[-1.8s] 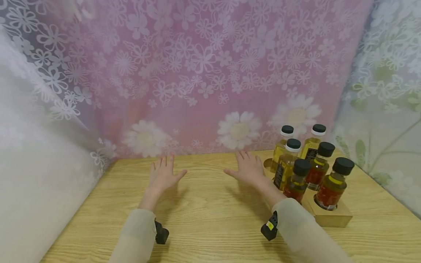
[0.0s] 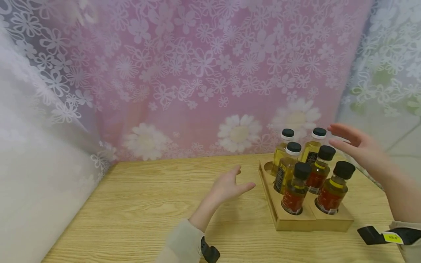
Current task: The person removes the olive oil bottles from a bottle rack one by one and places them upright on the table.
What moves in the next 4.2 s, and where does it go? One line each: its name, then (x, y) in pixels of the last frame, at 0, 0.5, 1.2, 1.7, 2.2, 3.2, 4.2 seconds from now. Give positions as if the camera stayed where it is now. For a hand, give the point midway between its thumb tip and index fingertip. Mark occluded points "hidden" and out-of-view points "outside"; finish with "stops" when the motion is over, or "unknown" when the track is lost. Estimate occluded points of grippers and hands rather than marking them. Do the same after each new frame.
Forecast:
wooden bottle rack: (307, 202) (307, 202) (306, 202) (307, 203) (306, 202) (285, 200) (252, 198)
oil bottle with white collar and black label: (280, 153) (280, 153) (280, 153) (280, 153) (280, 153) (262, 153) (235, 143)
oil bottle with white collar and black label: (285, 171) (285, 171) (285, 171) (285, 171) (284, 171) (265, 170) (235, 161)
olive oil bottle with red label: (295, 192) (295, 192) (295, 192) (295, 192) (294, 192) (272, 191) (239, 190)
oil bottle with white collar and black label: (311, 152) (311, 152) (311, 152) (311, 152) (310, 152) (292, 151) (261, 148)
olive oil bottle with red label: (318, 173) (318, 173) (318, 173) (318, 173) (316, 173) (296, 172) (263, 170)
olive oil bottle with red label: (334, 191) (334, 191) (334, 191) (334, 191) (332, 191) (309, 190) (275, 188)
left hand: (252, 173) (267, 189) (279, 198) (283, 201) (281, 201) (261, 200) (232, 199)
right hand: (333, 134) (354, 161) (341, 201) (341, 203) (338, 202) (319, 201) (285, 198)

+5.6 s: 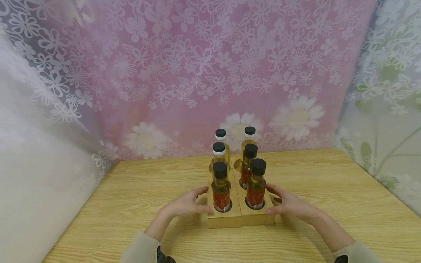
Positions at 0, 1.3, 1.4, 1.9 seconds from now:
left hand: (215, 195) (216, 149) (218, 149) (222, 151)

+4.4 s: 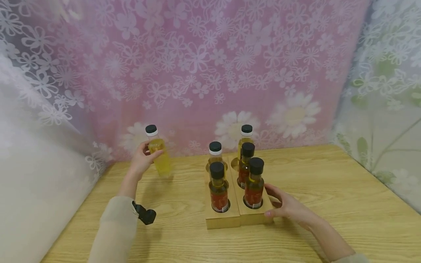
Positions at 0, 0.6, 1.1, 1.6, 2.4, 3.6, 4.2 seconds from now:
oil bottle with white collar and black label: (159, 153) (155, 162) stops
left hand: (163, 144) (156, 153) (155, 154) (149, 152) (189, 155) (218, 168) (219, 167)

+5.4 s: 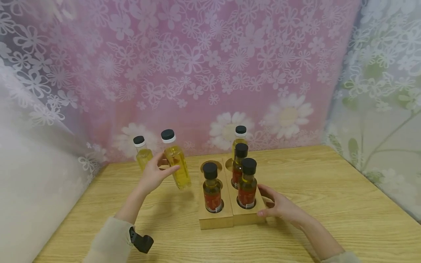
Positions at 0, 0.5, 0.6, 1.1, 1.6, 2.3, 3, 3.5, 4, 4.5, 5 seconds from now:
oil bottle with white collar and black label: (176, 161) (153, 168) (151, 169) (143, 176) stops
left hand: (181, 158) (159, 164) (157, 165) (148, 168) (147, 171) (146, 171) (140, 165) (169, 166) (197, 175) (215, 184) (220, 190)

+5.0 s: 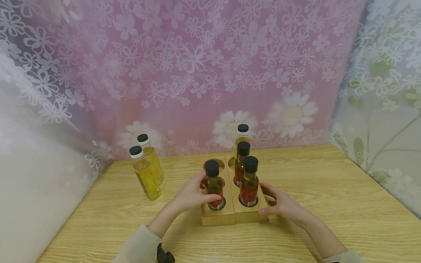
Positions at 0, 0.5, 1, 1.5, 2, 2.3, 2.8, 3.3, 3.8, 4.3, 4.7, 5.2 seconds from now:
olive oil bottle with red label: (214, 188) (208, 182) (175, 176) (144, 188) (137, 192) stops
left hand: (222, 188) (214, 174) (183, 171) (153, 181) (145, 186) (145, 184) (136, 177) (154, 167) (195, 152) (217, 145) (231, 141) (244, 143)

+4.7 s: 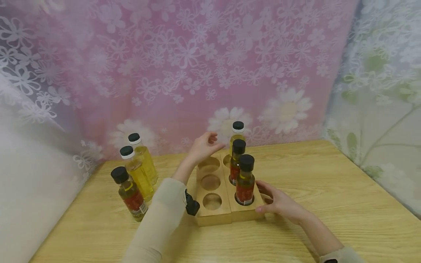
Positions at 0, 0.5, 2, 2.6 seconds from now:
oil bottle with white collar and black label: (236, 140) (237, 140) (231, 138) (217, 133)
left hand: (226, 139) (239, 141) (238, 131) (224, 123)

